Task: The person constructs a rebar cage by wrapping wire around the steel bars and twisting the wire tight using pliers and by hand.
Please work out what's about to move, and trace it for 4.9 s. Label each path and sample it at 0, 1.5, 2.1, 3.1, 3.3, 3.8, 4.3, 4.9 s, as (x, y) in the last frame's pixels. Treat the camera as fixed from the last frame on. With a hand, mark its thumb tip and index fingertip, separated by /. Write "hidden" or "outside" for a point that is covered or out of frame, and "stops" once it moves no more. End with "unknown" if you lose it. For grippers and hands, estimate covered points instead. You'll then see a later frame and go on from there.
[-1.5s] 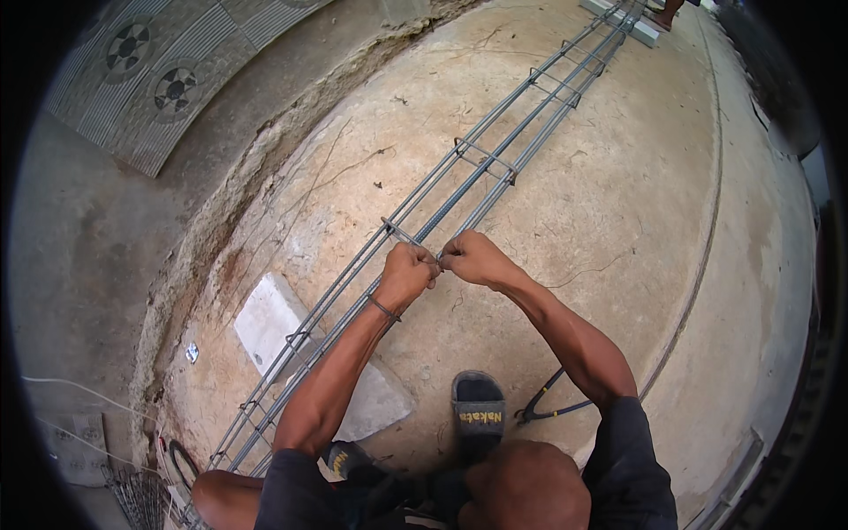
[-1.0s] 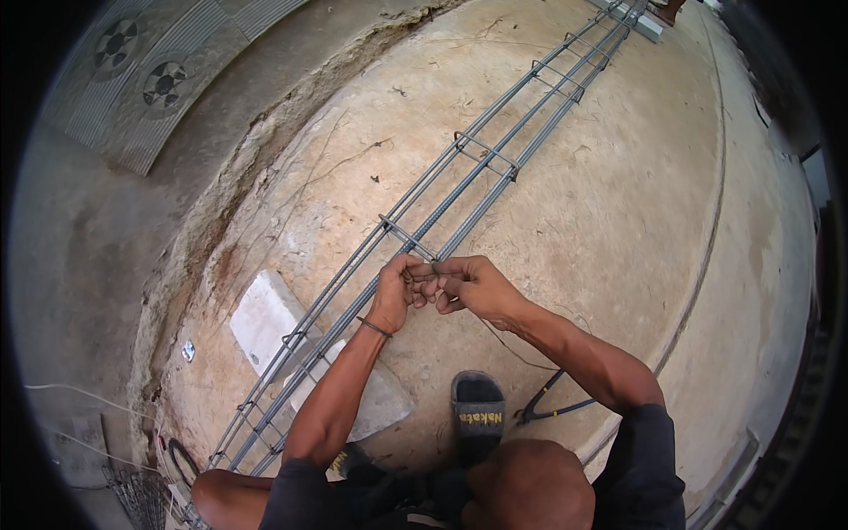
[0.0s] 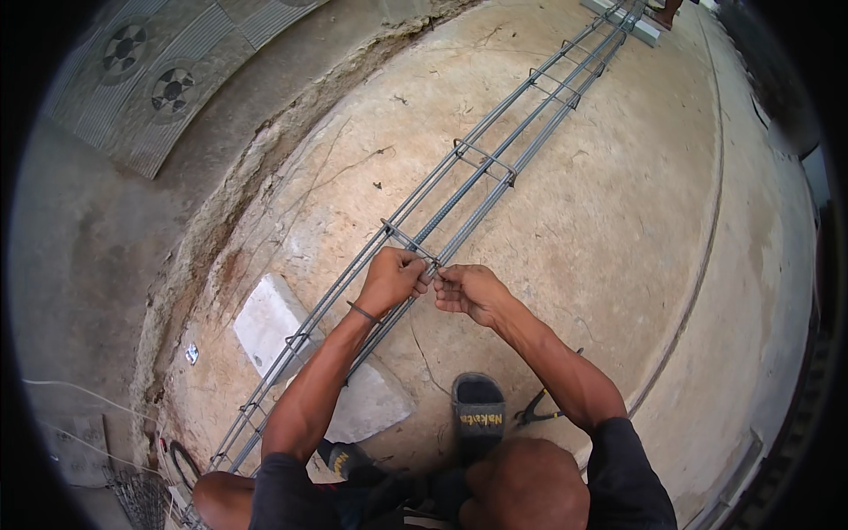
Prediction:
blue-handled pincer pliers: (537, 407) (537, 407) (537, 407) (550, 404) (564, 399) (504, 243) (464, 254) (492, 273)
thin length of tie wire: (413, 318) (522, 269) (456, 327) (495, 335) (496, 331) (520, 322) (532, 307) (552, 271)
left hand: (426, 262)/(428, 274) (452, 266)/(460, 269) (443, 256)/(448, 269) (443, 269)/(451, 262) (448, 273)/(454, 261) (462, 271)/(469, 261) (475, 265)/(476, 250) (481, 238)/(490, 228)
right hand: (443, 271)/(435, 276) (448, 249)/(448, 261) (460, 354)/(455, 320) (568, 405)/(563, 392) (586, 404)/(578, 389) (550, 268)/(531, 261) (494, 271)/(500, 253) (496, 290)/(521, 235)

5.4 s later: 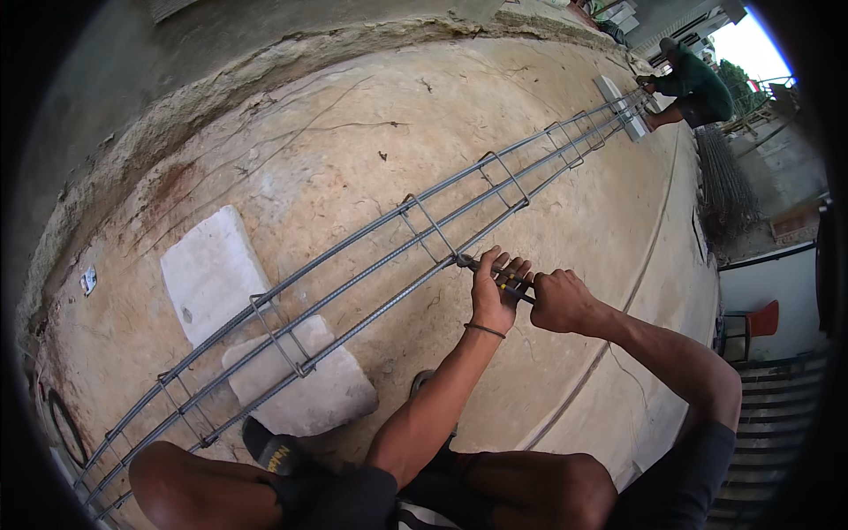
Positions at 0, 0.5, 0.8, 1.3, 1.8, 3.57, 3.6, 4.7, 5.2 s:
blue-handled pincer pliers: (505, 278) (505, 289) (506, 266) (499, 248) (502, 292) (498, 299) (508, 295) (527, 299) (527, 299)
thin length of tie wire: (583, 325) (564, 344) (540, 279) (514, 277) (554, 346) (464, 349) (473, 350) (517, 382) (500, 362)
left hand: (496, 249)/(505, 256) (494, 254)/(492, 273) (500, 242)/(511, 247) (490, 223)/(497, 221) (495, 256)/(492, 275) (455, 285)/(473, 287) (462, 288)/(474, 289) (502, 341)/(507, 342) (478, 309)/(477, 302)
right hand: (545, 303)/(544, 293) (523, 322)/(528, 323) (552, 281)/(544, 277) (532, 240)/(525, 233) (528, 315)/(533, 306) (548, 326)/(545, 338) (556, 323)/(551, 335) (532, 411)/(527, 415) (514, 383)/(507, 386)

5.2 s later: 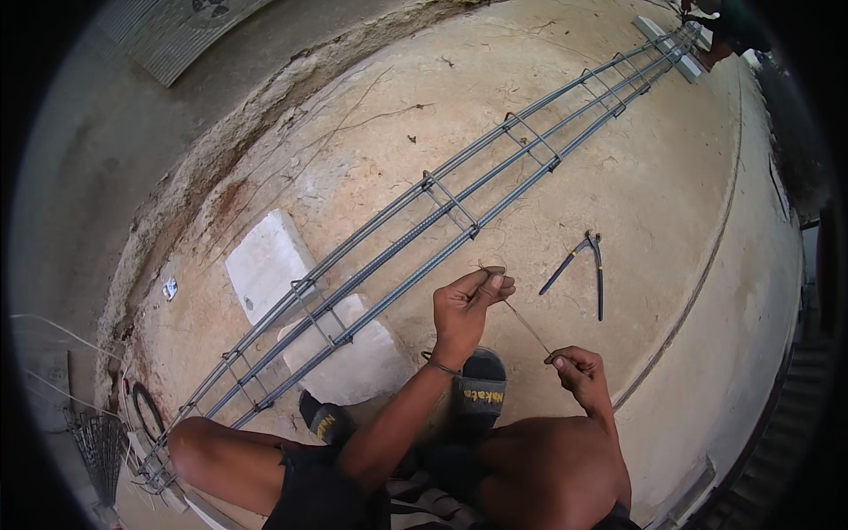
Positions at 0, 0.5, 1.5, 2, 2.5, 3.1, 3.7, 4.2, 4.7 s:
thin length of tie wire: (534, 335) (416, 329) (390, 331) (362, 318) (355, 331) (342, 331) (346, 342) (351, 343) (353, 336)
left hand: (498, 277)/(503, 270) (403, 303)/(408, 303) (341, 323)/(342, 330) (336, 317)/(330, 315) (334, 312)/(332, 312) (328, 314)/(333, 315) (335, 371)/(338, 362) (344, 359)/(344, 343) (346, 343)/(339, 333)
right hand: (555, 360)/(549, 363) (430, 335)/(422, 327) (417, 336)/(416, 338) (380, 328)/(380, 334) (359, 348)/(367, 328) (345, 336)/(365, 341) (356, 336)/(365, 336) stops

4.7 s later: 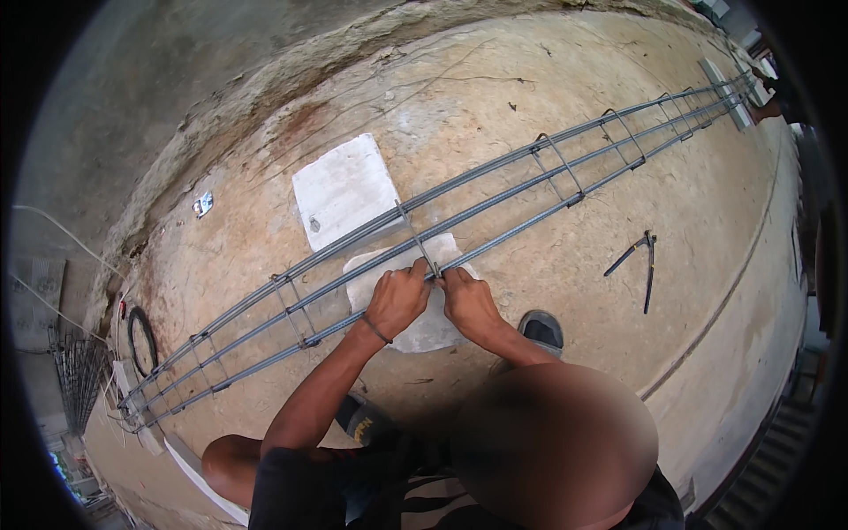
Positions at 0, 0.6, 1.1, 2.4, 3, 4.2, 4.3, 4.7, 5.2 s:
thin length of tie wire: (436, 278) (435, 281) (432, 274) (433, 152) (364, 164) (488, 149) (446, 173) (425, 171) (352, 266)
left hand: (427, 285)/(422, 273) (422, 272)/(427, 268) (429, 267)/(418, 244) (433, 265)/(412, 254) (423, 236)/(428, 252) (475, 198)/(475, 214) (459, 195)/(454, 210) (441, 188)/(442, 204) (353, 256)/(368, 262)
right hand: (442, 284)/(449, 283) (433, 287)/(448, 282) (439, 285)/(442, 272) (417, 258)/(422, 251) (451, 285)/(451, 276) (453, 220)/(458, 220) (485, 184)/(487, 187) (423, 271)/(438, 269) (433, 279)/(431, 271)

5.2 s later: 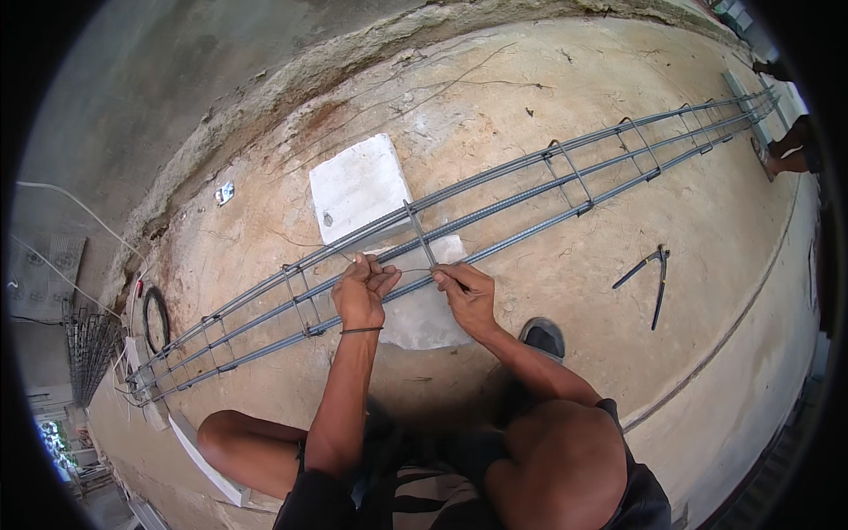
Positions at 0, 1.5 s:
thin length of tie wire: (358, 262) (435, 296)
left hand: (360, 253)/(374, 259) (420, 277)/(431, 282)
right hand: (435, 279)/(433, 272) (651, 288)/(653, 289)

